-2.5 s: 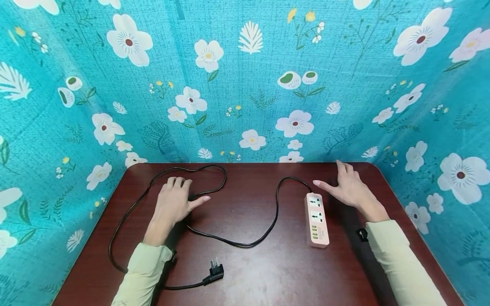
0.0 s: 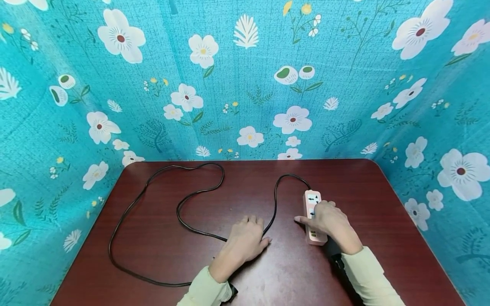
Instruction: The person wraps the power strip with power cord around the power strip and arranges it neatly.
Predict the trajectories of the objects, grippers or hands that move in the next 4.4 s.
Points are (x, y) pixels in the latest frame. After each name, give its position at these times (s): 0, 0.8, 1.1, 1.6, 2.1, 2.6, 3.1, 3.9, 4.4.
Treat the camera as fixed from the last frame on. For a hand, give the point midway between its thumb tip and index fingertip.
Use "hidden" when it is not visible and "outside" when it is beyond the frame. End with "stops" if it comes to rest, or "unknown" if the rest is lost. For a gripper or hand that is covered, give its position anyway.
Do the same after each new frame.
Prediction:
pink power strip with black cord: (315, 217) (313, 212) (312, 211) (311, 205) (305, 198) (303, 192) (303, 191) (301, 188) (301, 188)
left hand: (269, 231) (281, 229) (279, 228) (274, 210) (269, 202) (263, 193) (257, 187) (254, 187) (260, 194)
right hand: (314, 219) (318, 210) (317, 208) (315, 202) (309, 194) (305, 188) stops

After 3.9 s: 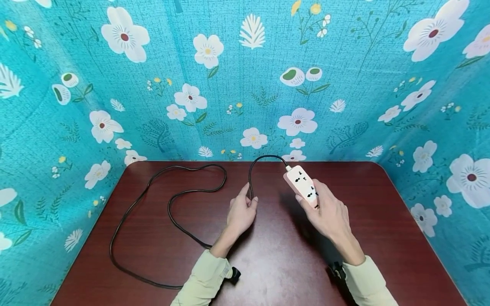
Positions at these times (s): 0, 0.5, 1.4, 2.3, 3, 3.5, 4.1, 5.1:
pink power strip with black cord: (305, 191) (306, 191) (298, 191) (295, 191) (294, 192) (294, 193) (291, 196) (282, 209)
left hand: (257, 189) (264, 197) (272, 208) (284, 219) (283, 232) (287, 236) (291, 243) (298, 234)
right hand: (309, 190) (311, 193) (302, 193) (299, 193) (299, 195) (300, 195) (297, 198) (292, 206)

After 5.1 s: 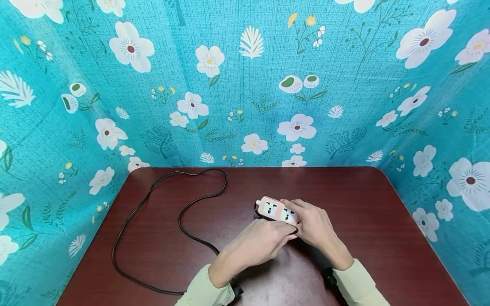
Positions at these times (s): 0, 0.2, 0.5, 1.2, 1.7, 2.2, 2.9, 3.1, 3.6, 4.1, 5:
pink power strip with black cord: (282, 212) (278, 216) (278, 228) (268, 233) (270, 237) (270, 243) (273, 232) (277, 225) (283, 212) (283, 205) (285, 202)
left hand: (298, 237) (293, 235) (288, 224) (283, 212) (278, 202) (267, 188) (269, 200) (268, 204) (262, 218) (269, 228) (270, 236)
right hand: (293, 210) (284, 220) (286, 230) (277, 234) (276, 236) (275, 241) (282, 227) (286, 222) (294, 209) (294, 202) (292, 203)

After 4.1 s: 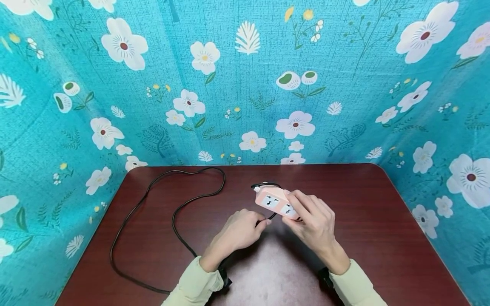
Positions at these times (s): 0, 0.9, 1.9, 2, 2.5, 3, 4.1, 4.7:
pink power strip with black cord: (281, 204) (283, 201) (289, 196) (290, 195) (293, 195) (292, 196) (276, 214) (276, 213)
left hand: (268, 227) (269, 235) (262, 222) (260, 220) (256, 221) (261, 225) unknown
right hand: (292, 201) (290, 202) (297, 198) (299, 197) (301, 197) (301, 198) (285, 213) (283, 213)

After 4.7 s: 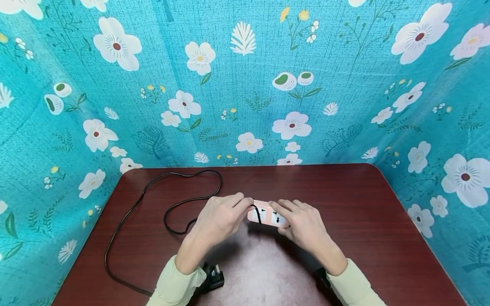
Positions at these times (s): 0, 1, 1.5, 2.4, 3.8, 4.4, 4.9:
pink power strip with black cord: (273, 215) (272, 229) (273, 228) (271, 227) (275, 213) (273, 212) (277, 207)
left hand: (254, 205) (255, 201) (254, 199) (254, 200) (257, 212) (264, 224) (265, 225)
right hand: (280, 215) (276, 230) (277, 230) (277, 228) (286, 216) (282, 215) (286, 209)

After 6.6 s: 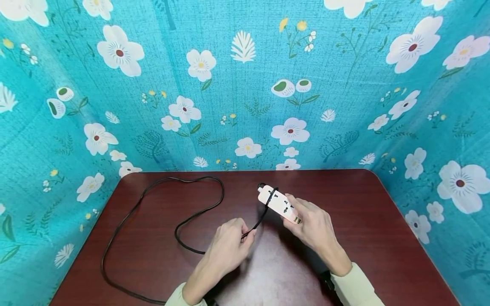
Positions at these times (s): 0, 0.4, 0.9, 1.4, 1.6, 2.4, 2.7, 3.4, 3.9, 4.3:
pink power strip with black cord: (281, 205) (283, 203) (279, 204) (272, 216) (270, 221) (264, 235) (264, 238) (263, 241) (263, 244) (262, 247)
left hand: (254, 235) (253, 237) (251, 223) (253, 221) (252, 216) (252, 216) (251, 217) (251, 216) (249, 221) (248, 223)
right hand: (291, 207) (293, 206) (288, 208) (284, 218) (281, 223) (273, 238) (273, 239) (272, 241) (271, 243) (269, 245)

